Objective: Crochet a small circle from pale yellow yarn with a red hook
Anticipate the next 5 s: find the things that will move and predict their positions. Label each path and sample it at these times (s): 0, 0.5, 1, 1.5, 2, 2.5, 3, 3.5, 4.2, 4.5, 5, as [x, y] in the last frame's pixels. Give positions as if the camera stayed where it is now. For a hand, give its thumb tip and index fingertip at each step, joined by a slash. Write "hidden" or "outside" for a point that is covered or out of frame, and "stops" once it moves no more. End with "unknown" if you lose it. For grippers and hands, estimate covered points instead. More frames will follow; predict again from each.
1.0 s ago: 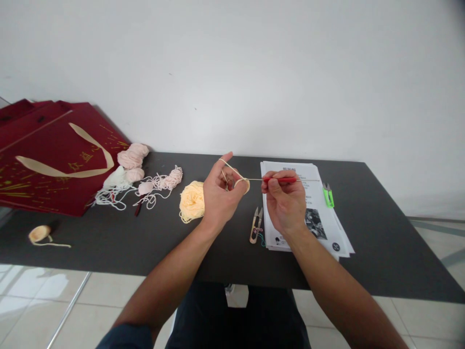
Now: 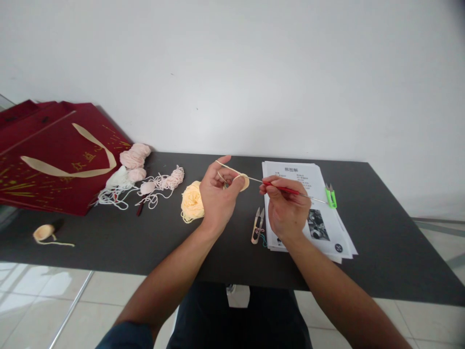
red crochet hook: [282, 189] [272, 201] [274, 199] [275, 191] [276, 185] [272, 203] [265, 203] [280, 182] [289, 179] [283, 178] [275, 179]
left hand: [244, 176]/[230, 158] [239, 173]/[225, 159] [239, 172]/[226, 159] [238, 174]/[229, 160] [241, 173]/[227, 159] [239, 176]/[227, 162] [243, 175]/[229, 162] [250, 181]/[238, 159] [249, 184]/[243, 157] [251, 184]/[246, 161] [251, 180]/[239, 153]
right hand: [265, 186]/[275, 184] [256, 194]/[257, 191] [256, 192]/[258, 191] [259, 188]/[263, 186] [263, 182]/[269, 179] [257, 196]/[257, 194] [254, 197]/[252, 192] [265, 182]/[272, 179] [274, 180]/[285, 178] [273, 179]/[280, 178] [265, 176]/[269, 177]

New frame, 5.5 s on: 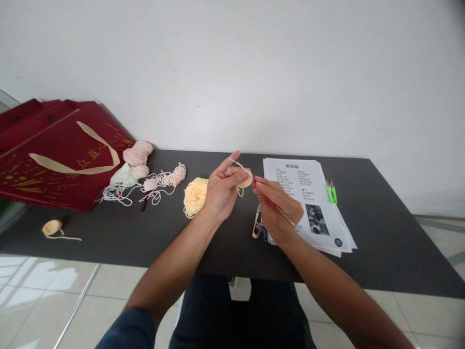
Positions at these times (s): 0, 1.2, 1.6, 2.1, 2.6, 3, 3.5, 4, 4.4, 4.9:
red crochet hook: [267, 198] [280, 178] [271, 178] [271, 176] [277, 179] [284, 181] [283, 185] [267, 201] [272, 193] [282, 185]
left hand: [250, 171]/[240, 152] [239, 182]/[247, 166] [255, 180]/[250, 162] [254, 178]/[243, 153] [254, 179]/[243, 153] [251, 177]/[240, 154] [248, 175]/[236, 157] [243, 171]/[231, 157] [247, 172]/[238, 155] [246, 177]/[240, 158]
right hand: [253, 194]/[255, 186] [270, 180]/[278, 177] [265, 176]/[268, 174] [266, 174]/[267, 175] [268, 176]/[273, 177] [273, 178]/[280, 178] [271, 181]/[277, 181] [254, 199]/[253, 192] [256, 188]/[258, 185] [267, 181]/[271, 183]

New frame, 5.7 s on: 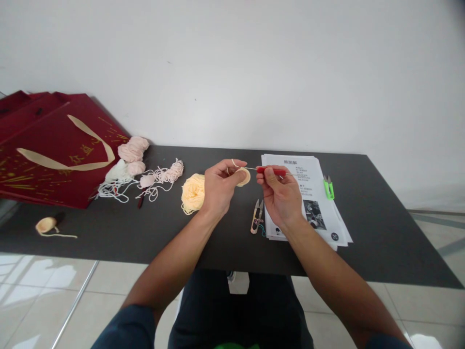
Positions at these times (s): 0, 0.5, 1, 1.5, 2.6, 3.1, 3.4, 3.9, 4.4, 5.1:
red crochet hook: [271, 171] [273, 175] [274, 174] [280, 172] [271, 172] [268, 172] [270, 172] [280, 174] [278, 182] [265, 187]
left hand: [249, 172]/[245, 164] [250, 170]/[239, 148] [249, 168]/[244, 152] [247, 173]/[243, 152] [254, 175]/[252, 169] [252, 175]/[250, 160] [251, 175]/[247, 158] [246, 172]/[241, 154] [242, 169]/[237, 156] [244, 168]/[240, 153]
right hand: [266, 167]/[267, 169] [264, 172]/[265, 170] [265, 173]/[268, 170] [272, 170]/[278, 170] [267, 169]/[269, 170] [263, 169]/[265, 170] [266, 170]/[268, 170] [269, 173]/[277, 172] [265, 179]/[271, 177] [252, 187]/[252, 182]

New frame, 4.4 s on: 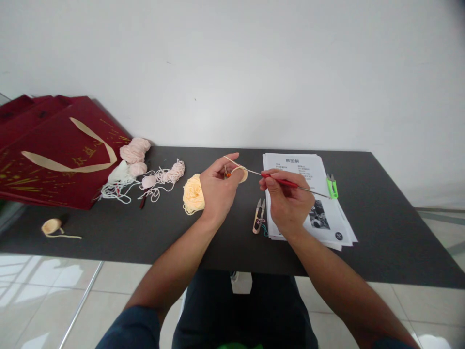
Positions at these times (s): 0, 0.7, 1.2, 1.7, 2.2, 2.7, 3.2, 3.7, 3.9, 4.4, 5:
red crochet hook: [280, 181] [266, 186] [279, 182] [289, 172] [281, 168] [274, 169] [274, 171] [268, 187] [277, 171] [283, 173] [275, 170]
left hand: [244, 168]/[238, 155] [245, 167]/[241, 152] [247, 172]/[245, 159] [249, 175]/[251, 163] [253, 174]/[251, 165] [251, 172]/[251, 163] [254, 172]/[247, 156] [248, 166]/[245, 153] [250, 170]/[246, 153] [242, 173]/[247, 157] [249, 174]/[249, 163]
right hand: [266, 178]/[272, 176] [253, 187]/[253, 181] [267, 179]/[270, 179] [275, 170]/[284, 170] [274, 166]/[278, 167] [269, 166]/[270, 167] [268, 167]/[270, 168] [256, 186]/[259, 177] [269, 170]/[274, 168] [272, 173]/[280, 171] [272, 168]/[273, 169]

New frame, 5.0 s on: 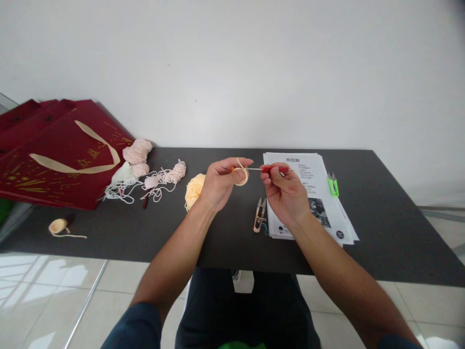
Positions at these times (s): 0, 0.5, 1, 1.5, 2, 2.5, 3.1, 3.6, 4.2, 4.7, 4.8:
red crochet hook: [275, 169] [270, 171] [273, 170] [282, 174] [281, 179] [264, 197] [272, 178] [281, 180] [288, 172] [272, 170] [273, 170]
left hand: [248, 173]/[249, 163] [253, 173]/[250, 154] [252, 172]/[248, 157] [247, 171]/[242, 154] [246, 170]/[241, 156] [241, 168]/[235, 156] [247, 168]/[243, 152] [243, 172]/[246, 165] [247, 177]/[250, 164] [253, 175]/[253, 168] [252, 174]/[253, 167]
right hand: [271, 167]/[272, 168] [266, 168]/[268, 169] [266, 168]/[270, 168] [271, 172]/[278, 172] [267, 176]/[275, 175] [256, 195]/[251, 188] [260, 178]/[264, 173] [268, 178]/[272, 178] [276, 170]/[285, 171] [266, 169]/[269, 170] [267, 168]/[269, 169]

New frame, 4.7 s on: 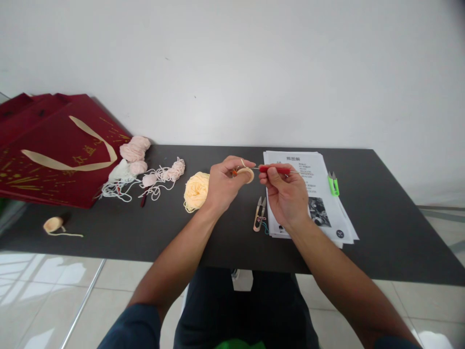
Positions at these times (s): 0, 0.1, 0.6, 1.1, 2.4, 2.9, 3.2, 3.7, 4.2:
red crochet hook: [274, 169] [274, 169] [275, 179] [278, 171] [272, 169] [271, 168] [273, 169] [274, 158] [273, 149]
left hand: [253, 174]/[254, 166] [253, 172]/[254, 165] [253, 166]/[246, 151] [252, 168]/[247, 152] [255, 173]/[254, 165] [254, 174]/[253, 159] [258, 167]/[257, 172] [255, 162]/[253, 166] [251, 160]/[247, 165]
right hand: [268, 168]/[270, 168] [268, 167]/[271, 168] [264, 177]/[266, 171] [268, 171]/[273, 167] [271, 167]/[272, 166] [266, 166]/[267, 167] [267, 165]/[268, 167] [237, 188]/[235, 176] [221, 197]/[228, 202]

